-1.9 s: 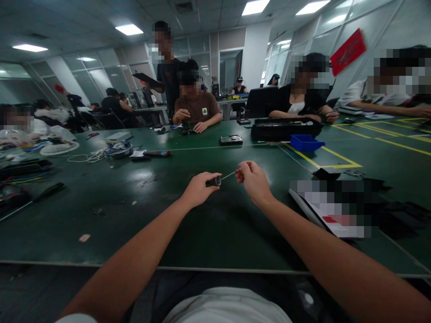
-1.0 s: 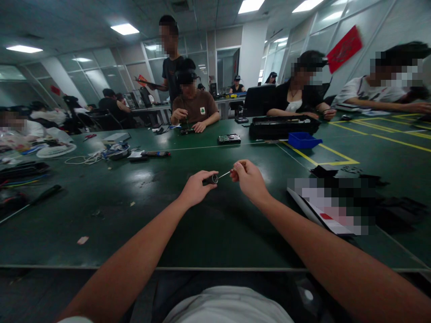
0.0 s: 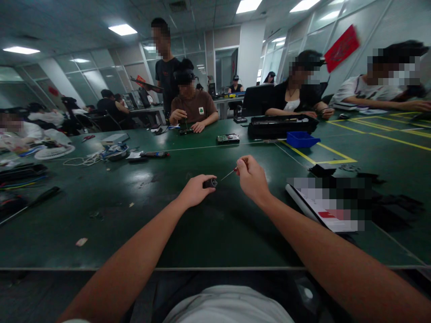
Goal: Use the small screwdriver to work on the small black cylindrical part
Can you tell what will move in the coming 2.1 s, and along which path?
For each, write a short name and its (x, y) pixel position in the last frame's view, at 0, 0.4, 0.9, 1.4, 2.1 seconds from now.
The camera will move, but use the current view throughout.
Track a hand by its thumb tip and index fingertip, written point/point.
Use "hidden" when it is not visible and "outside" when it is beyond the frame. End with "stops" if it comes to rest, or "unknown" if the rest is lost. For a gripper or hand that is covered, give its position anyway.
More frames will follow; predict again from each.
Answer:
small black cylindrical part: (209, 183) (210, 183) (205, 175) (190, 174) (165, 172)
left hand: (213, 189)/(217, 178) (214, 190)/(218, 179) (209, 180)/(210, 171) (216, 186)/(216, 180) (171, 159)/(169, 164)

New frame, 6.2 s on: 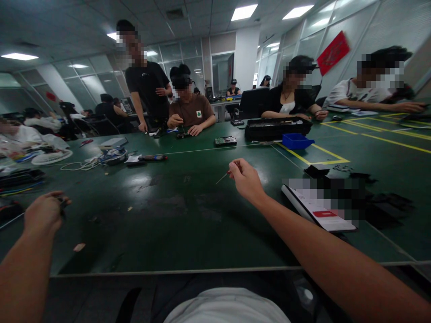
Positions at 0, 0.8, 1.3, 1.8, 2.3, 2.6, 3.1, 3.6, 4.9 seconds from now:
small black cylindrical part: (62, 206) (205, 180) stops
left hand: (64, 198)/(59, 194) (208, 186)/(210, 173) (211, 190)/(213, 179) stops

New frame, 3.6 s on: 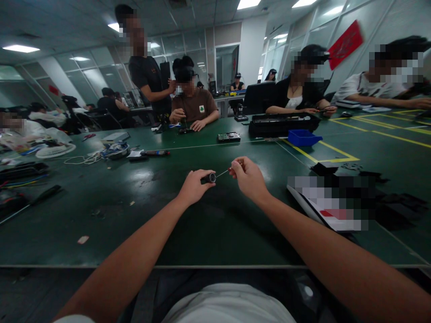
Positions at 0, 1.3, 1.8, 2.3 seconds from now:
small red-handled screwdriver: (229, 170) (232, 169) (232, 170) (240, 160)
small black cylindrical part: (208, 179) (209, 179) (209, 180) (217, 180)
right hand: (232, 161)/(231, 165) (238, 158)/(235, 164) (238, 158)/(236, 164) (251, 152)/(247, 155)

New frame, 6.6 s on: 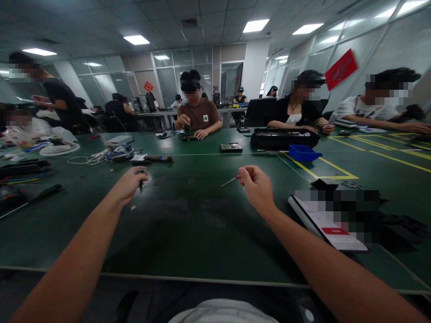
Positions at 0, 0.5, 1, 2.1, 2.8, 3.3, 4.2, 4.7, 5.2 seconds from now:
small red-handled screwdriver: (235, 179) (235, 188) (234, 180) (233, 180) (233, 180) (233, 180) (236, 179) stops
small black cylindrical part: (141, 179) (215, 184) (213, 188) (213, 187) (213, 186) (214, 187) (213, 189) (213, 189) (207, 181)
left hand: (150, 177)/(149, 170) (218, 192)/(221, 183) (216, 194)/(218, 185) (217, 193)/(220, 185) (218, 192)/(221, 182) (219, 193)/(221, 182) (219, 196)/(222, 185) (218, 195)/(220, 184) (214, 185)/(213, 180)
right hand: (240, 168)/(238, 173) (231, 172)/(240, 182) (240, 168)/(238, 173) (239, 174)/(237, 172) (239, 169)/(237, 175) (237, 171)/(235, 176) (243, 170)/(239, 174) stops

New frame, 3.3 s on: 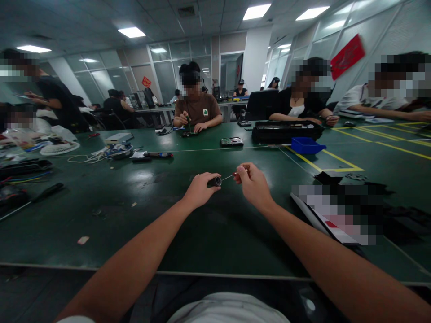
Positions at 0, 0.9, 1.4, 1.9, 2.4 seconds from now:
small black cylindrical part: (214, 182) (214, 184) (213, 184) (207, 176) hidden
left hand: (219, 188)/(222, 177) (220, 191)/(222, 180) (219, 191)/(221, 179) (215, 180)/(213, 176) (221, 194)/(221, 190)

